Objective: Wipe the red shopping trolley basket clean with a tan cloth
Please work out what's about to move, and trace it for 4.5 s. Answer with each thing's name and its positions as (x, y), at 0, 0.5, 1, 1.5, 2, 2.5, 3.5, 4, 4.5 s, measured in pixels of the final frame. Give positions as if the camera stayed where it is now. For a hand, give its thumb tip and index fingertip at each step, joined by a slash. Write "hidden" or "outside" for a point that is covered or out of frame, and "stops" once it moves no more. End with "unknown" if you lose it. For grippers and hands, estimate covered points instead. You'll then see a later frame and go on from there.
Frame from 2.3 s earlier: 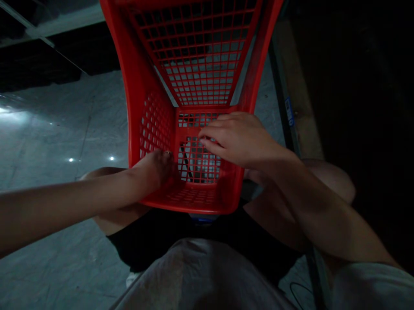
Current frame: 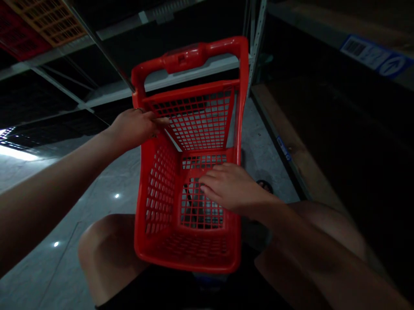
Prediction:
red shopping trolley: (193, 159) (196, 145) (189, 147) (185, 144) (182, 148) (185, 147) (179, 148) (176, 149) (182, 152)
tan cloth: hidden (182, 205) (166, 140) (175, 200) (166, 198) (201, 207) (199, 206) (204, 216) (210, 227)
right hand: (202, 187)/(203, 187) (212, 165)/(210, 163) (190, 200)/(196, 200) (196, 195)/(198, 192) (193, 193)/(193, 185) (204, 189)/(202, 179) (206, 189)/(200, 187) (192, 191)/(192, 181) (215, 224)/(209, 210)

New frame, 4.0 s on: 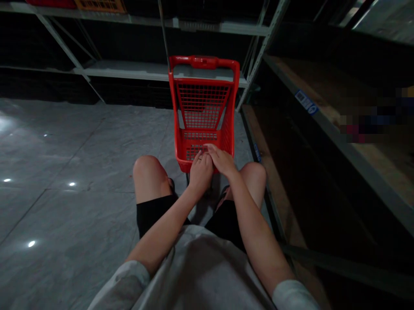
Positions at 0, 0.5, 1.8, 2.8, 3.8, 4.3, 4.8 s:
tan cloth: (210, 166) (213, 172) (224, 154) (221, 174) (223, 170) (223, 168) (209, 171)
left hand: (211, 162)/(214, 155) (196, 171)/(190, 168) (203, 161)/(198, 162) stops
right hand: (209, 146)/(205, 145) (218, 169)/(214, 163) (236, 158)/(233, 149) (223, 176)/(224, 172) (218, 175)/(222, 168) (213, 175)/(215, 169) (208, 176)/(208, 170)

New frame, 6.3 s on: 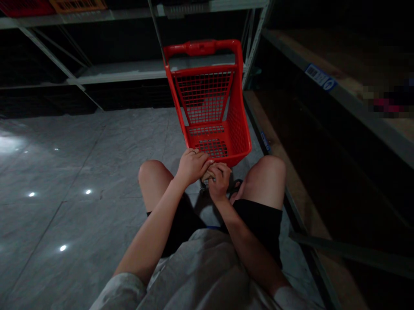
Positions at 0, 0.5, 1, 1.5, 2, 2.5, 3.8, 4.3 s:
red shopping trolley: (210, 108) (214, 107) (206, 112) (195, 115) (184, 114) (178, 116) (178, 118) (178, 119)
tan cloth: (210, 175) (236, 167) (233, 173) (232, 168) (227, 167) (227, 163) (217, 166) (224, 157)
left hand: (213, 161)/(207, 162) (233, 162)/(226, 166) (211, 148)/(205, 145) (214, 146)/(205, 146) (219, 143)/(211, 144) (222, 141)/(214, 141) (221, 140)/(215, 141) (195, 134)/(190, 133)
right hand: (212, 175)/(207, 169) (228, 171)/(227, 169) (233, 172)/(236, 169) (230, 171)/(230, 169) (226, 167)/(225, 165) (227, 168)/(224, 162) (222, 169)/(218, 164) (226, 160)/(221, 156)

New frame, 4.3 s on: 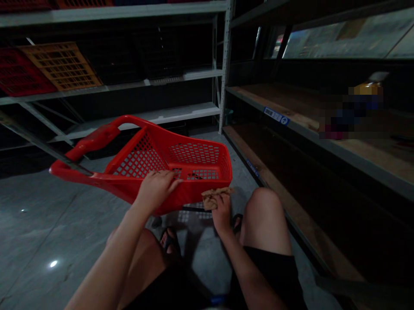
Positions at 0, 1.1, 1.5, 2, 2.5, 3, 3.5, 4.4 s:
red shopping trolley: (162, 168) (164, 163) (165, 165) (166, 167) (161, 164) (162, 168) (166, 169) (172, 172)
tan cloth: (214, 197) (208, 160) (204, 198) (201, 190) (183, 176) (186, 213) (188, 193) (198, 217)
left hand: (180, 180)/(176, 179) (185, 173)/(179, 177) (188, 173)/(181, 176) (177, 175)/(176, 176) (152, 178)/(149, 181) (154, 180)/(152, 184) (164, 186)/(164, 190) (170, 186)/(168, 189)
right hand: (217, 201)/(211, 197) (206, 176)/(202, 173) (211, 199)/(204, 195) (199, 195)/(196, 190) (188, 180)/(185, 173) (187, 206)/(187, 206) (184, 202)/(182, 197) (199, 221)/(197, 217)

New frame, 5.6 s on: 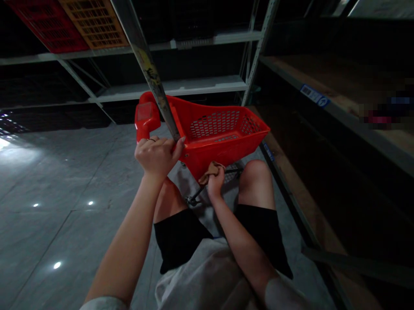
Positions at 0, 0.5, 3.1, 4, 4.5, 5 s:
red shopping trolley: (204, 135) (205, 133) (206, 129) (207, 135) (203, 116) (205, 129)
tan cloth: (211, 172) (202, 147) (201, 167) (207, 148) (212, 132) (210, 95)
left hand: (180, 139)/(171, 150) (180, 142)/(172, 151) (187, 136)/(177, 149) (188, 132)/(189, 148) (193, 130)/(197, 141) (201, 128)/(205, 142)
right hand: (214, 171)/(215, 166) (205, 152)/(198, 145) (197, 169)/(201, 163) unknown

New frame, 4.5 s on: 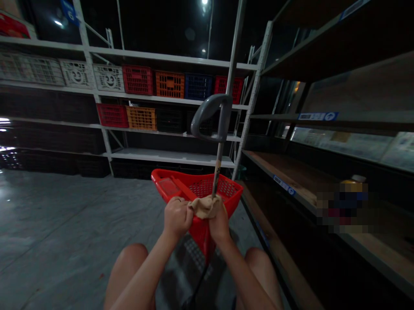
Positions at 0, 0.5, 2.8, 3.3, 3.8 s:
red shopping trolley: (199, 194) (199, 204) (194, 194) (192, 195) (194, 200)
tan cloth: (204, 207) (205, 180) hidden hidden (228, 207)
left hand: (190, 204)/(191, 214) (196, 203)/(197, 215) (201, 204)/(203, 217) (210, 206)/(214, 215) (180, 182)/(178, 187)
right hand: (205, 207)/(208, 201) (212, 184)/(216, 172) unknown

